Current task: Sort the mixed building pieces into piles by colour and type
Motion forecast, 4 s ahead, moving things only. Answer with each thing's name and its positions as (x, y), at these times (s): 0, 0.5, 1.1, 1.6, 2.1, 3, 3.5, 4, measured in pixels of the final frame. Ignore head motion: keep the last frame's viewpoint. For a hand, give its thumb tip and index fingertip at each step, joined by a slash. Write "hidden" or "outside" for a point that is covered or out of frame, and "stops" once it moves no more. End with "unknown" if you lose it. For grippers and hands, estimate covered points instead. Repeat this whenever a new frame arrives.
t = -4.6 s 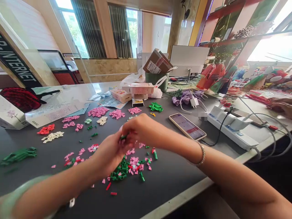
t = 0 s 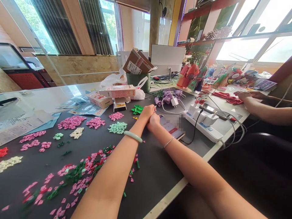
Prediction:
green leaf piece: hidden hidden hidden hidden (147, 113) (107, 122) (94, 133) hidden
left hand: (158, 109)/(157, 106) (157, 110)/(155, 108) (154, 110)/(152, 108) (150, 105)/(149, 106) (139, 99)/(138, 100) outside unknown

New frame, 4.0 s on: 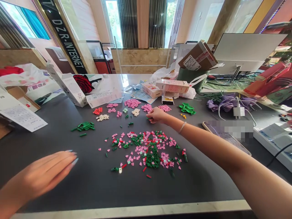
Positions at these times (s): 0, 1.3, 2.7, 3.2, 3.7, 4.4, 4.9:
green leaf piece: hidden hidden (158, 115) (153, 114) (169, 127) (221, 176) (220, 175)
left hand: (65, 167)/(74, 161) (91, 153)/(100, 152) (142, 125)/(142, 117) (143, 127)/(145, 116) (146, 127)/(149, 115) (150, 120)/(146, 119) (148, 115)/(146, 111)
right hand: (146, 113)/(146, 115) (148, 119)/(150, 118) (155, 119)/(156, 122) (148, 119)/(152, 120) (161, 129)/(163, 132) (204, 168)/(205, 176) (205, 170)/(205, 172)

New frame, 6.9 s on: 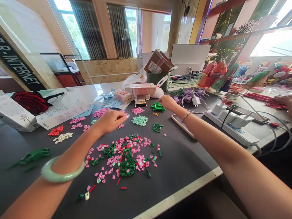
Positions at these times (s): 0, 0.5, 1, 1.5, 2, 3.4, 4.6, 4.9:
left hand: (127, 117)/(118, 124) (137, 120)/(127, 128) (131, 122)/(123, 129) (132, 122)/(123, 128) (132, 126)/(123, 131) (133, 130)/(122, 133) (110, 120)/(105, 123) (115, 127)/(112, 126)
right hand: (158, 104)/(158, 103) (167, 139)/(163, 140) (161, 136)/(160, 140) (158, 143)/(155, 146) (159, 146)/(157, 149) (160, 141)/(159, 145) (129, 127)/(129, 129) (123, 126)/(122, 128)

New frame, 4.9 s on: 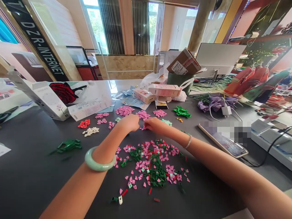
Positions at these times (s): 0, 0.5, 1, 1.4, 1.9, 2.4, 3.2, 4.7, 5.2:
small red pieces: hidden hidden hidden hidden hidden hidden hidden (143, 148) (130, 145)
left hand: (141, 128)/(137, 126) (140, 127)/(136, 125) (148, 138)/(145, 137) (150, 140)/(145, 140) (147, 131)/(142, 133) (144, 127)/(138, 129) (140, 126)/(134, 129) (141, 127)/(135, 128) (135, 123)/(130, 124)
right hand: (147, 127)/(146, 129) (148, 124)/(145, 126) (156, 141)/(151, 143) (159, 141)/(155, 142) (154, 140)/(154, 146) (145, 143)/(144, 146) (146, 144)/(143, 146) (144, 149)/(145, 154) (132, 145)/(130, 149)

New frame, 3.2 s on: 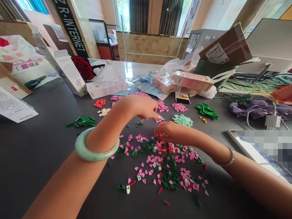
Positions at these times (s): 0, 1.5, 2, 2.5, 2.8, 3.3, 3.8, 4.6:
small red pieces: hidden (157, 142) (143, 135) (143, 134) (143, 134) (131, 143) (130, 146) (130, 139)
left hand: (159, 118)/(150, 119) (161, 119)/(152, 118) (154, 113)/(147, 113) (152, 112)/(147, 111) (150, 112)/(145, 111) (145, 109)/(140, 108) (144, 108)/(140, 107) (122, 130)/(123, 129)
right hand: (160, 138)/(156, 140) (158, 143)/(158, 149) (145, 135)/(142, 139) unknown

